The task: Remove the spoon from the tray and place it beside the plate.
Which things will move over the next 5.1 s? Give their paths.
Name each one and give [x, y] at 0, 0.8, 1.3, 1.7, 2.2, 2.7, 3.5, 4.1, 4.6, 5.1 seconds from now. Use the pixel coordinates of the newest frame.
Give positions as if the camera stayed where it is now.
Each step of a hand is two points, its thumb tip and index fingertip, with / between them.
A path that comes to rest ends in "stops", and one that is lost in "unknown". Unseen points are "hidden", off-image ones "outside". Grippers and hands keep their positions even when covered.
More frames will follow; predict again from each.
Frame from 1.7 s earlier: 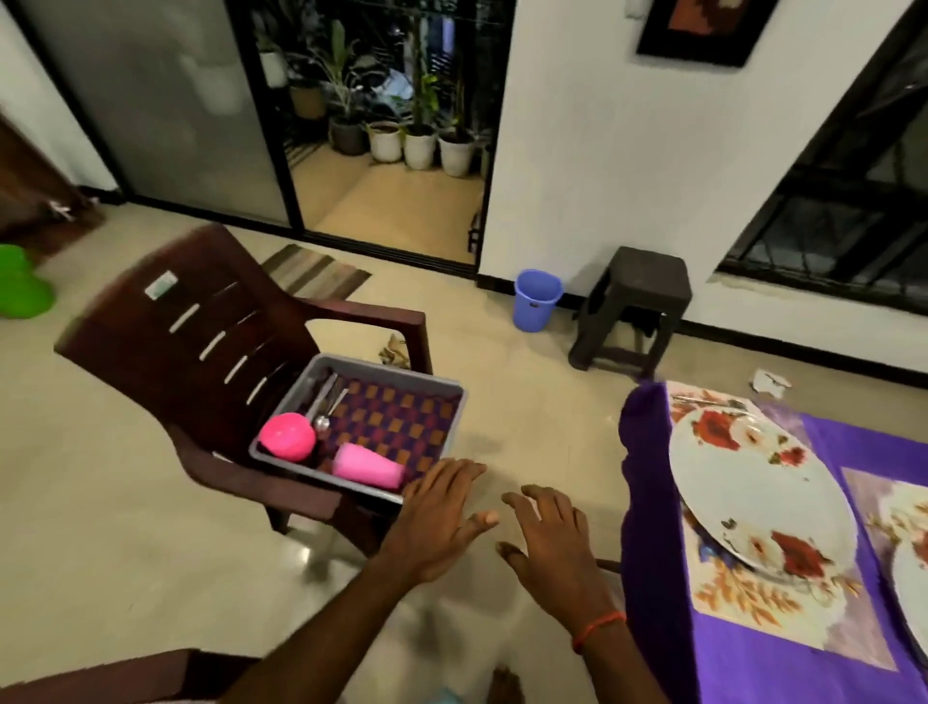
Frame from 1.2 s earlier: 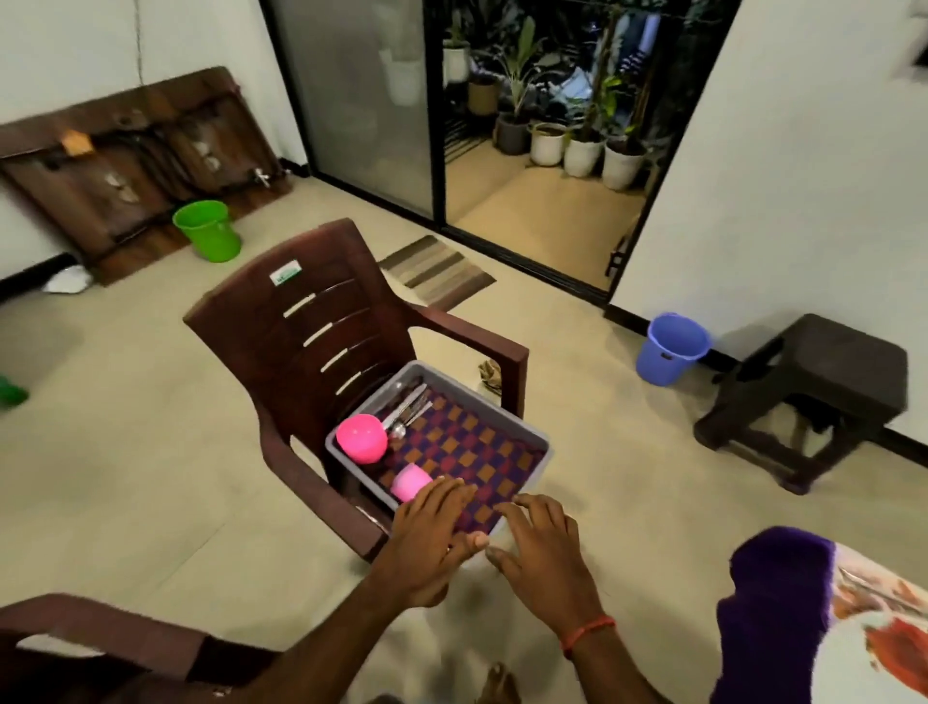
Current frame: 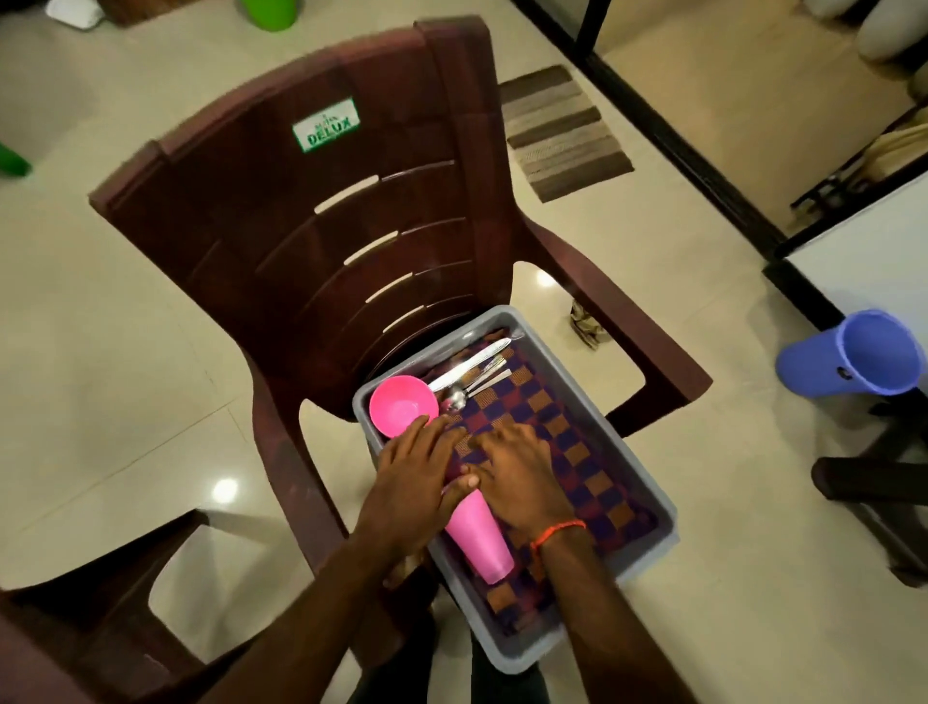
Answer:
steel spoon: [473, 388] [459, 407] [461, 401] [472, 395] [474, 393] [516, 443] outside outside outside outside
left hand: [476, 471]/[457, 428] [464, 435]/[449, 407] [471, 428]/[461, 413] [463, 387]/[481, 399] [460, 368]/[485, 368] [513, 399]/[531, 417] outside outside outside outside
right hand: [467, 461]/[473, 445] [476, 410]/[474, 393] [476, 409]/[476, 403] [486, 410]/[485, 414] [487, 437]/[481, 409] [532, 512]/[523, 509] outside outside outside outside

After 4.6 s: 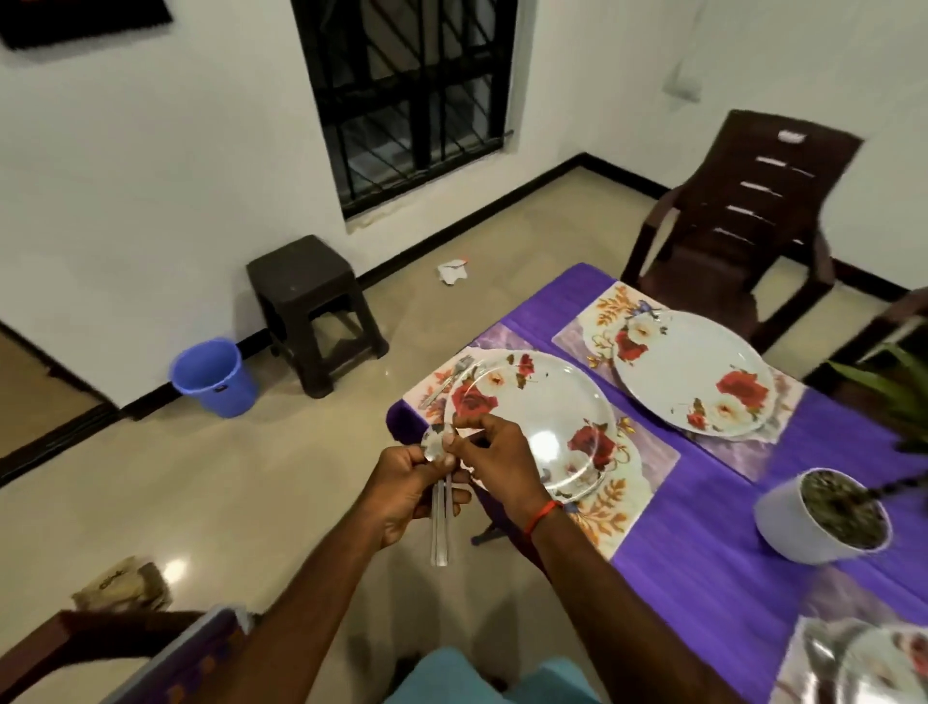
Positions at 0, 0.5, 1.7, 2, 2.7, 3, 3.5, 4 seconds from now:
steel spoon: hidden [543, 478] [569, 508] [572, 506] [596, 507] [599, 492] [572, 467] [539, 438]
steel spoon: [439, 494] [482, 486] [515, 441] [514, 440] [510, 447] [500, 443] [481, 410] [380, 344]
left hand: [450, 458]/[457, 461] [502, 452]/[506, 462] [534, 417]/[538, 432] [533, 417]/[536, 430] [530, 425]/[533, 438] [520, 420]/[521, 434] [495, 394]/[504, 398] [392, 331]/[403, 333]
right hand: [446, 433]/[450, 422] [582, 456]/[569, 459] [578, 477]/[574, 484] [584, 478]/[579, 481] [613, 481]/[609, 496] [614, 474]/[613, 494] [571, 404]/[569, 409] [398, 315]/[396, 309]

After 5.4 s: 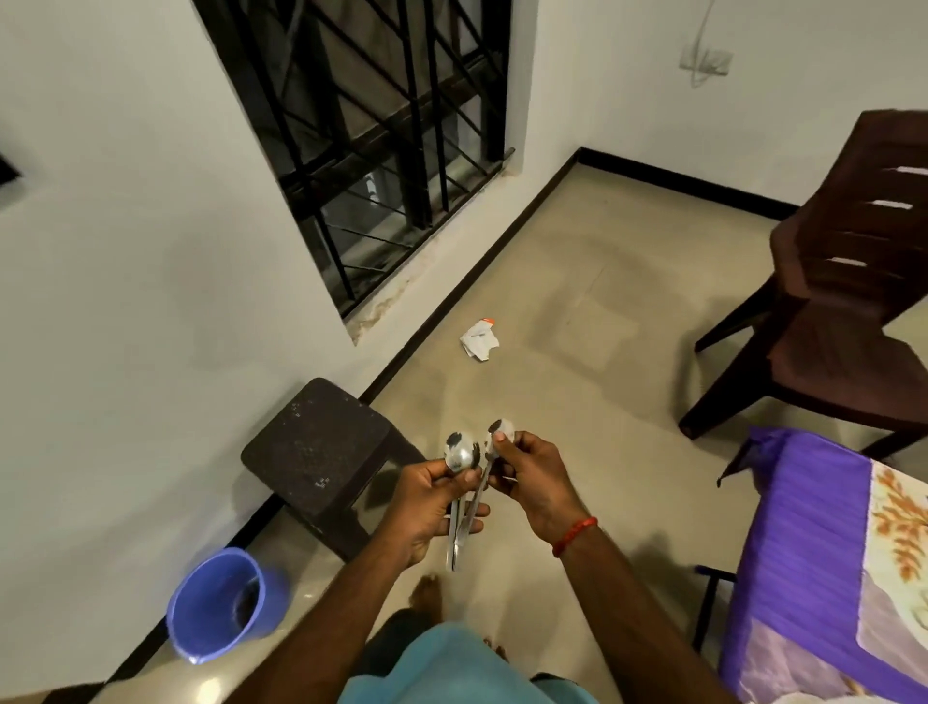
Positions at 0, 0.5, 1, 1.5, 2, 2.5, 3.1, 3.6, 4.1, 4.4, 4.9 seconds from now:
steel spoon: [483, 482] [526, 363] [590, 318] [669, 283] [742, 273] [786, 292] [923, 398] outside outside outside outside
steel spoon: [455, 496] [507, 350] [580, 298] [668, 257] [746, 239] [797, 258] [922, 344] outside outside outside outside
left hand: [475, 475]/[477, 471] [527, 334]/[531, 336] [601, 288]/[604, 293] [691, 250]/[692, 257] [774, 237]/[771, 246] [828, 259]/[821, 272] outside outside outside outside outside
right hand: [495, 436]/[488, 449] [542, 319]/[552, 313] [612, 281]/[622, 276] [706, 253]/[717, 252] [791, 247]/[800, 249] [840, 282]/[854, 290] outside outside outside outside outside

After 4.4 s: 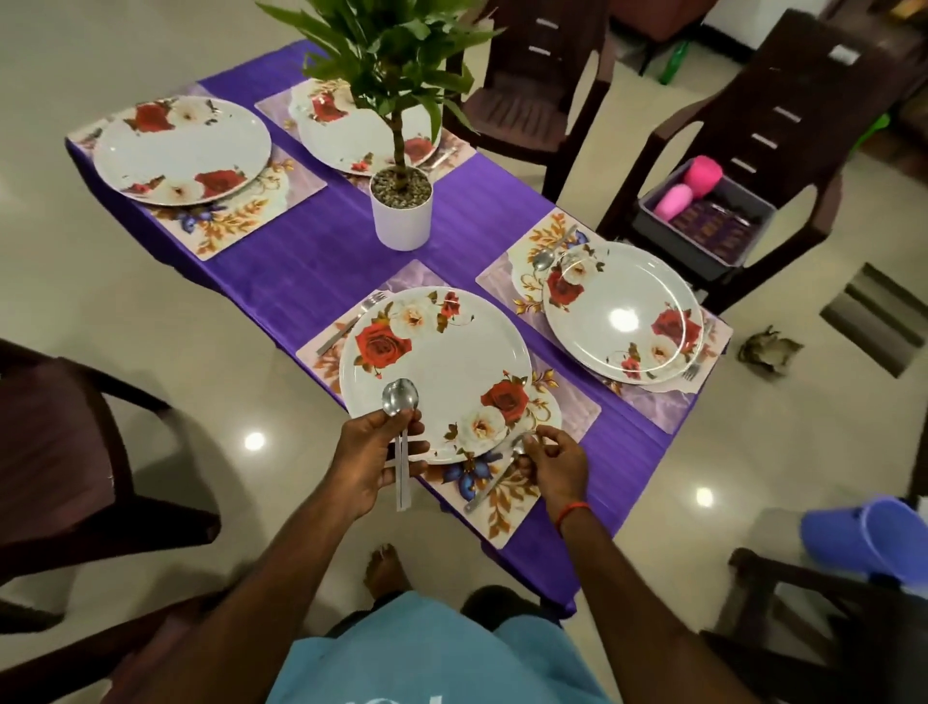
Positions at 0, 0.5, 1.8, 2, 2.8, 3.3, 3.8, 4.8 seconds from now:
steel spoon: [499, 475] [502, 470] [482, 443] [482, 443] hidden hidden hidden hidden
steel spoon: hidden hidden hidden [163, 348] [144, 207] [209, 194] [211, 198] [118, 125]
steel spoon: [402, 443] [413, 437] [244, 369] [177, 364] [87, 245] [87, 210] [87, 194] outside
left hand: [409, 411]/[419, 418] [425, 406]/[434, 414] [263, 353]/[272, 347] [197, 336]/[211, 341] [88, 214]/[114, 228] [89, 184]/[113, 196] [92, 166]/[115, 183] outside/[3, 99]
right hand: [531, 437]/[538, 429] [531, 438]/[534, 430] [254, 308]/[256, 296] [215, 306]/[222, 294] [191, 209]/[204, 198] [250, 198]/[262, 189] [253, 199]/[260, 193] outside

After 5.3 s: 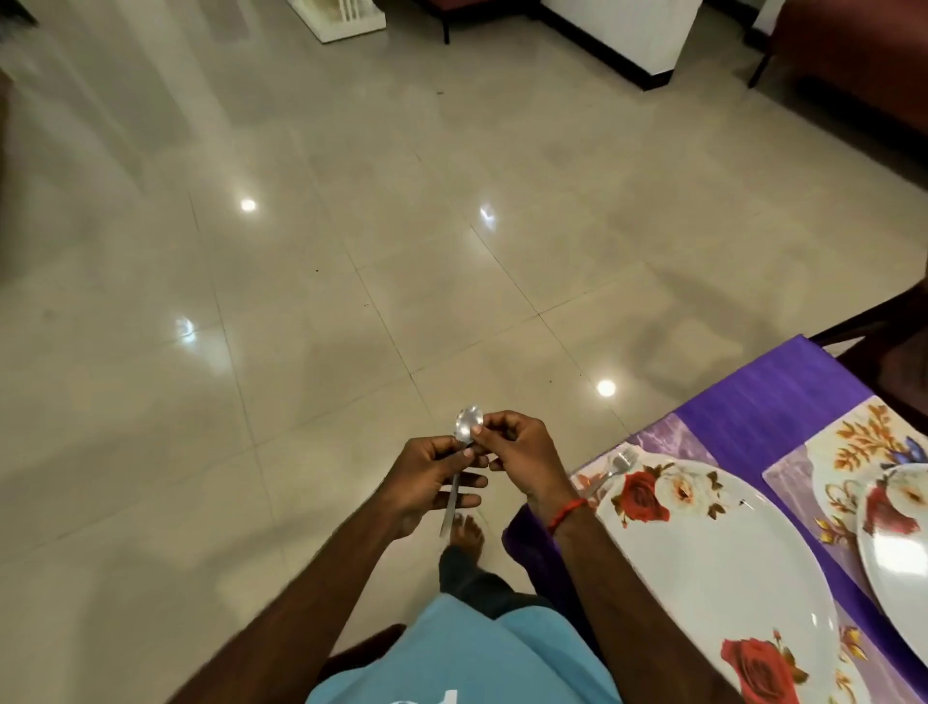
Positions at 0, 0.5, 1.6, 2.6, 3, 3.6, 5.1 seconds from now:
steel spoon: [457, 469] [479, 347] [537, 196] [710, 131] [793, 118] [917, 167] outside
left hand: [471, 453]/[482, 452] [483, 346]/[488, 354] [544, 198]/[545, 209] [718, 136]/[714, 143] [785, 127]/[777, 133] [895, 171]/[887, 175] outside
right hand: [474, 427]/[475, 427] [487, 308]/[498, 303] [558, 180]/[578, 180] [742, 121]/[756, 130] [807, 116]/[827, 130] outside outside

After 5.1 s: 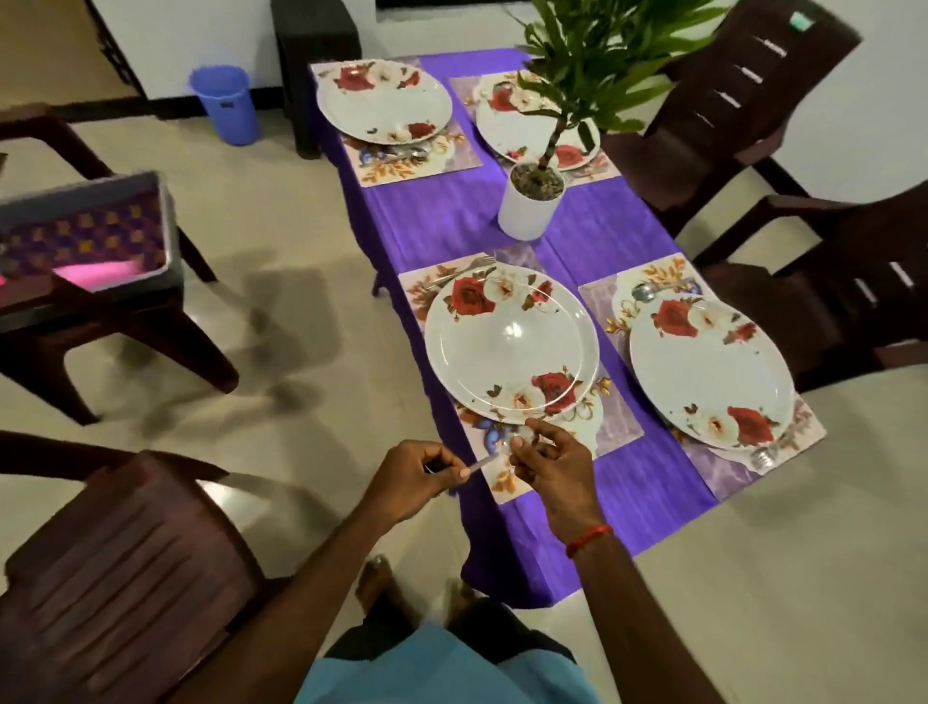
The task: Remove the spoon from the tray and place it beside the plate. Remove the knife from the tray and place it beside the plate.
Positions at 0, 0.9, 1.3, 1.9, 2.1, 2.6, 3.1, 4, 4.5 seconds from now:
steel spoon: [492, 456] [540, 443] [543, 442] [539, 445] [539, 445] [539, 445] hidden hidden hidden
left hand: [468, 474]/[464, 474] [500, 467]/[490, 456] [497, 466]/[492, 458] [475, 443]/[469, 434] [454, 417]/[447, 396] [319, 369]/[305, 325] [190, 321]/[170, 291] [32, 179]/[25, 196] outside
right hand: [513, 443]/[525, 427] [561, 431]/[573, 417] [562, 431]/[575, 417] [584, 422]/[593, 415] [532, 399]/[543, 384] [344, 384]/[354, 339] [216, 329]/[214, 286] [74, 213]/[62, 192] [5, 173]/outside

